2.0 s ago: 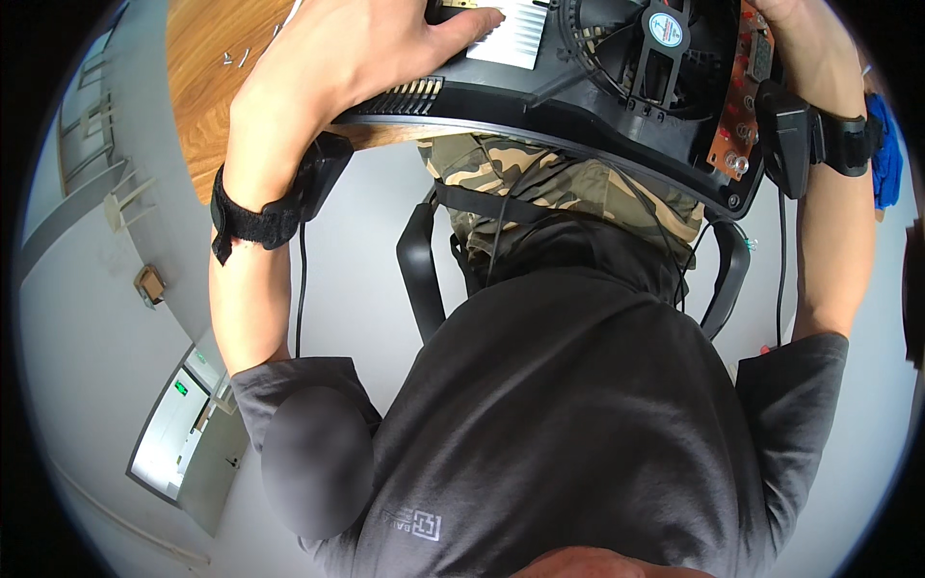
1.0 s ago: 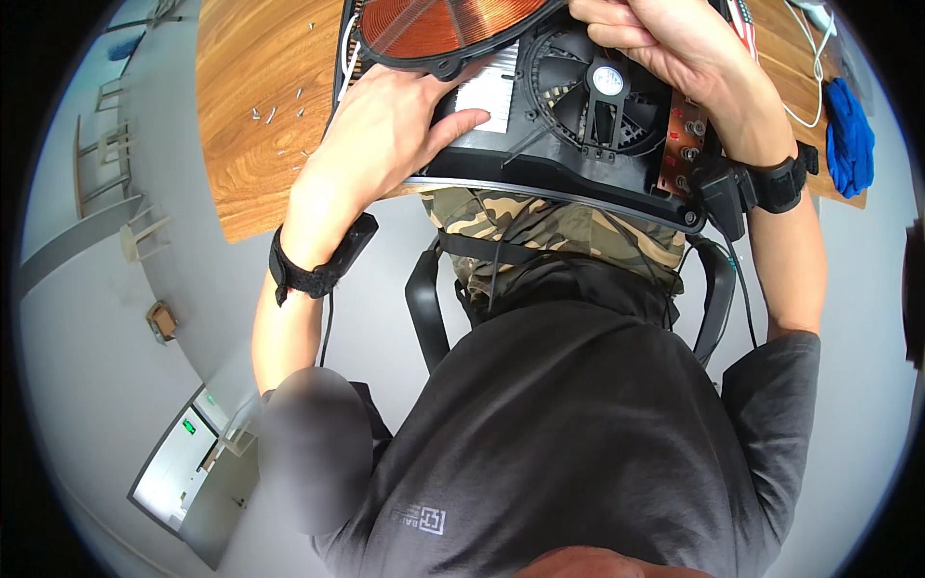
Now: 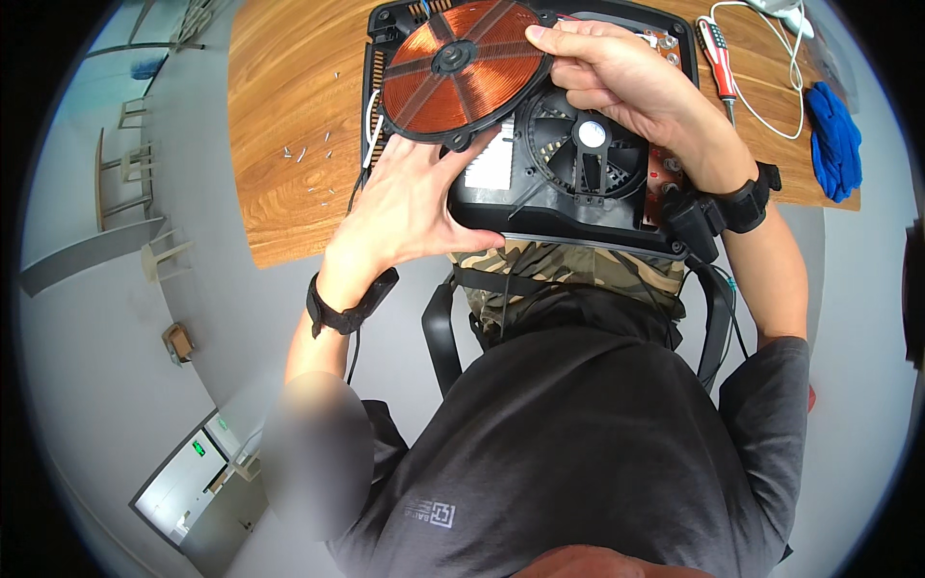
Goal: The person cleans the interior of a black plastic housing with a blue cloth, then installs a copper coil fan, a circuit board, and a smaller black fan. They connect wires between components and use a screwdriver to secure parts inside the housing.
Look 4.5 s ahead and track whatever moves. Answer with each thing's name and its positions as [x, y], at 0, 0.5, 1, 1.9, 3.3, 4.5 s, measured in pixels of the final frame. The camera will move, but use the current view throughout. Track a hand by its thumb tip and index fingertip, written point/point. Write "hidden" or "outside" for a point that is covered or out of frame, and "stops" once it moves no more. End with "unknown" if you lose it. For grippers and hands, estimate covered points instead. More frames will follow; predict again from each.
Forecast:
round copper coil: [460, 64] [462, 80] [471, 96] [466, 98] [470, 94] [512, 115]
left hand: [484, 232]/[499, 126] [492, 245]/[480, 156] [428, 220]/[423, 193] [377, 142]/[380, 126] [426, 146]/[402, 120] [499, 228]/[527, 179]
right hand: [532, 30]/[577, 53] [532, 62]/[568, 88] [534, 102]/[558, 119] [553, 114]/[567, 97] [562, 77]/[535, 35] [566, 61]/[542, 35]

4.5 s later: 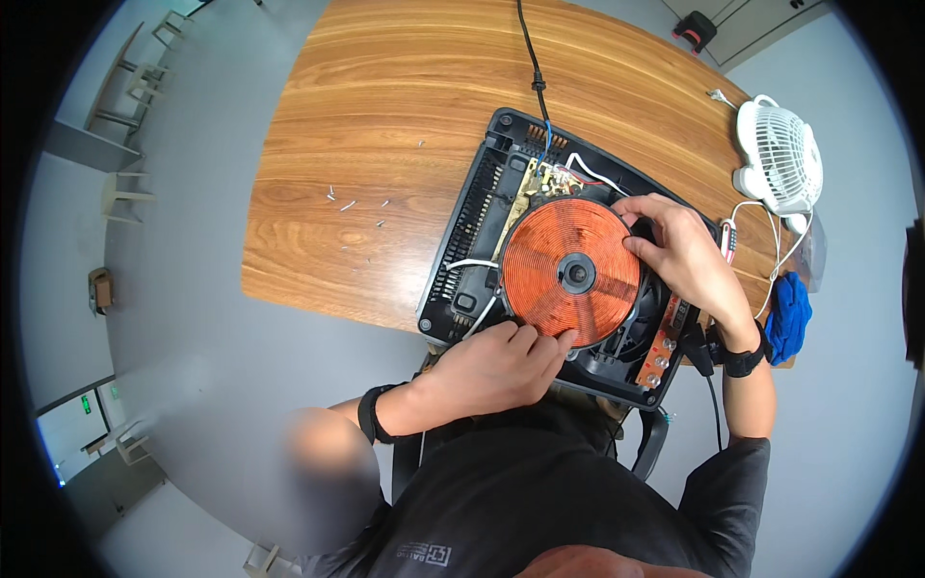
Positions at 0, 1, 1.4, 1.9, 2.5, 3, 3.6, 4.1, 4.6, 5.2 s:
round copper coil: [574, 272] [561, 258] [555, 255] [554, 255] [553, 252] [559, 256] [554, 257] [560, 255] [558, 254] [562, 230]
left hand: [529, 360]/[567, 329] [529, 342]/[567, 315] [522, 337]/[557, 313] [535, 334]/[550, 319] [537, 334]/[553, 314] [538, 341]/[580, 274] [522, 341]/[559, 267] [458, 249]/[446, 244] [479, 284]/[470, 278] [470, 260]/[467, 224]
right hand: [631, 244]/[622, 212] [613, 216]/[597, 189] [603, 214]/[589, 189] [602, 214]/[591, 187] [627, 201]/[623, 177] [684, 247]/[683, 231] [663, 254]/[664, 237] [608, 247]/[618, 207] [597, 243]/[609, 207] [611, 210]/[617, 192]

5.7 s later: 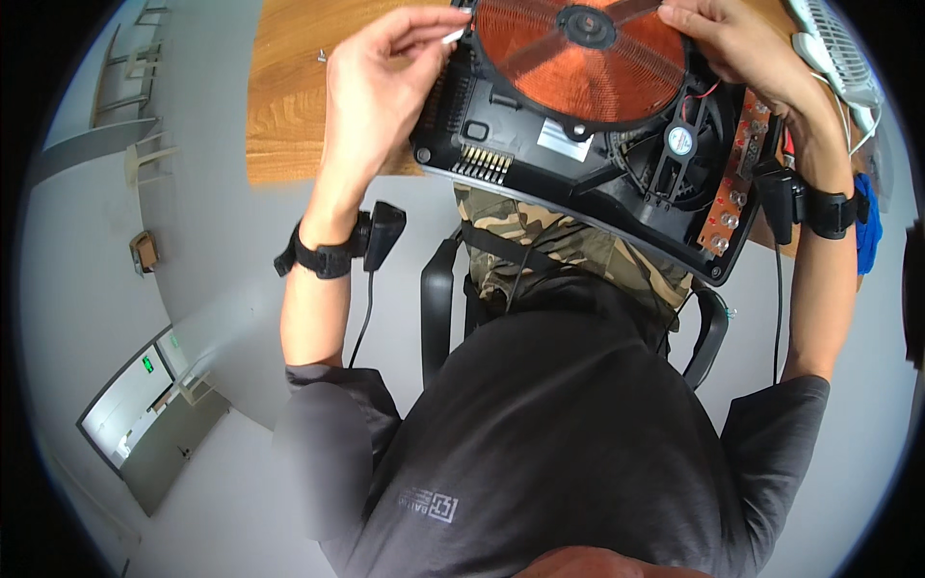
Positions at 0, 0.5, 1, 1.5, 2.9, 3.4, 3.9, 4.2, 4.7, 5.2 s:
round copper coil: [582, 36] [577, 51] [504, 47] [433, 23] [550, 57] [576, 65] [575, 65] [581, 64] stops
left hand: [447, 43]/[458, 18] [447, 25]/[454, 6] [453, 34]/[452, 2] [396, 34]/[391, 18] [444, 64]/[444, 33] [473, 94]/[476, 72] [476, 105]/[482, 82] [487, 110]/[493, 84] [533, 152]/[569, 114] [546, 155]/[585, 126]
right hand: [667, 15]/[662, 41] outside/[656, 9] outside outside outside/[651, 9] [669, 23]/[654, 20] [663, 31]/[651, 29] [669, 30]/[656, 23] [679, 39]/[665, 32] [676, 39]/[668, 26]

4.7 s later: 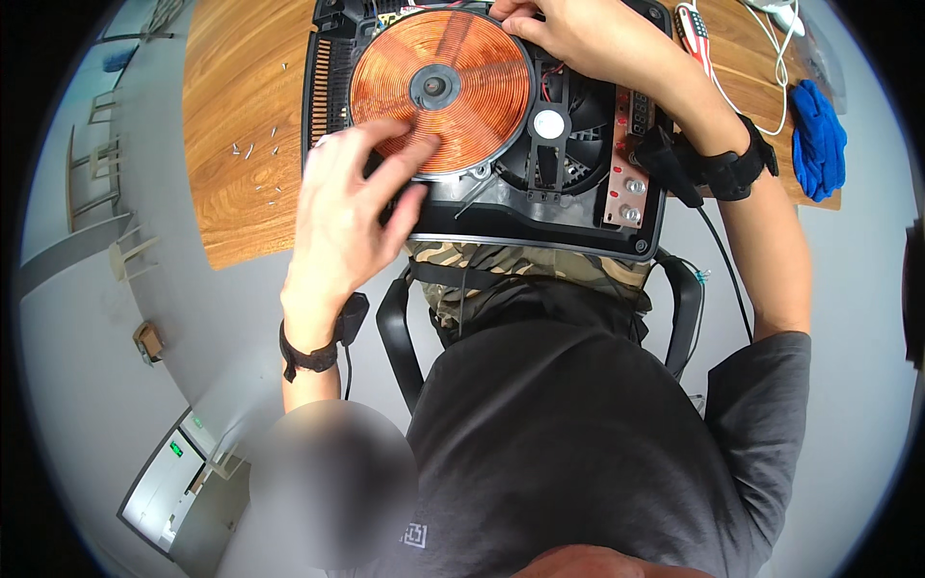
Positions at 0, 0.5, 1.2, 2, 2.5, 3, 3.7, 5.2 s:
round copper coil: [437, 90] [435, 86] [437, 90] [435, 98] [439, 90] [441, 92] [455, 94] [447, 97]
left hand: [412, 189]/[427, 143] [428, 186]/[451, 147] [426, 196]/[447, 159] [418, 211]/[439, 172] [420, 197]/[448, 161] [430, 197]/[456, 163] [452, 200]/[469, 166] [441, 200]/[433, 117]
right hand: [519, 18]/[511, 16] [522, 19]/[516, 8] [531, 21]/[535, 25] [539, 36]/[554, 41] [545, 29]/[560, 36] [529, 28]/[537, 25] [526, 29]/[534, 26] [509, 25]/[520, 22]

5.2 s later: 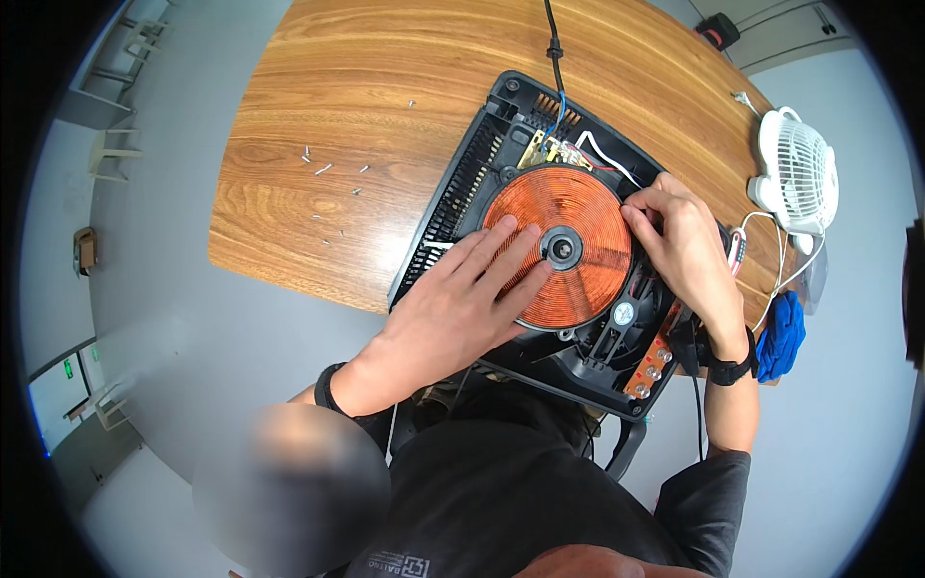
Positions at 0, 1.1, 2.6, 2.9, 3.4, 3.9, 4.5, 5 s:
red and white screwdriver: [737, 250] [737, 250] [737, 250] [737, 250] [737, 250] [737, 250] [718, 255] [785, 323]
left hand: [510, 330]/[548, 267] [508, 330]/[545, 267] [501, 309]/[533, 252] [497, 305]/[537, 249] [526, 292]/[535, 251] [507, 269]/[531, 247] [508, 268]/[535, 246] [303, 222]/[297, 212]
right hand: [633, 213]/[638, 210] [630, 212]/[640, 214] [613, 246]/[617, 239] [615, 249]/[618, 242] [710, 273]/[718, 269] [740, 318]/[744, 324] [707, 253]/[716, 257] [768, 301]/[766, 310]

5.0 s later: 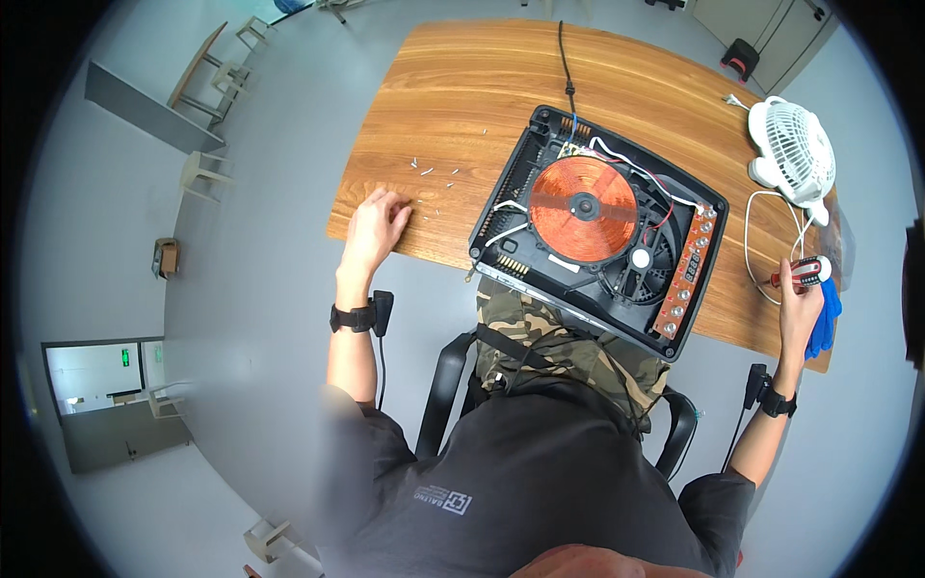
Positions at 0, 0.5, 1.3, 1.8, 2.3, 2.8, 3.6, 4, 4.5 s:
left hand: [408, 207]/[404, 201] [446, 187]/[439, 182] [435, 183]/[430, 180] [437, 180]/[428, 187] [447, 157]/[446, 148] [460, 160]/[450, 156] [484, 135]/[478, 130] [483, 145]/[480, 140] [476, 162]/[469, 155]
right hand: [785, 261]/[788, 274] [771, 260]/[776, 272] [766, 262]/[771, 271] [774, 258]/[776, 269] [775, 260]/[776, 272] [772, 264]/[774, 273] [768, 266]/[773, 277] [762, 264]/[768, 276] [760, 263]/[768, 273]

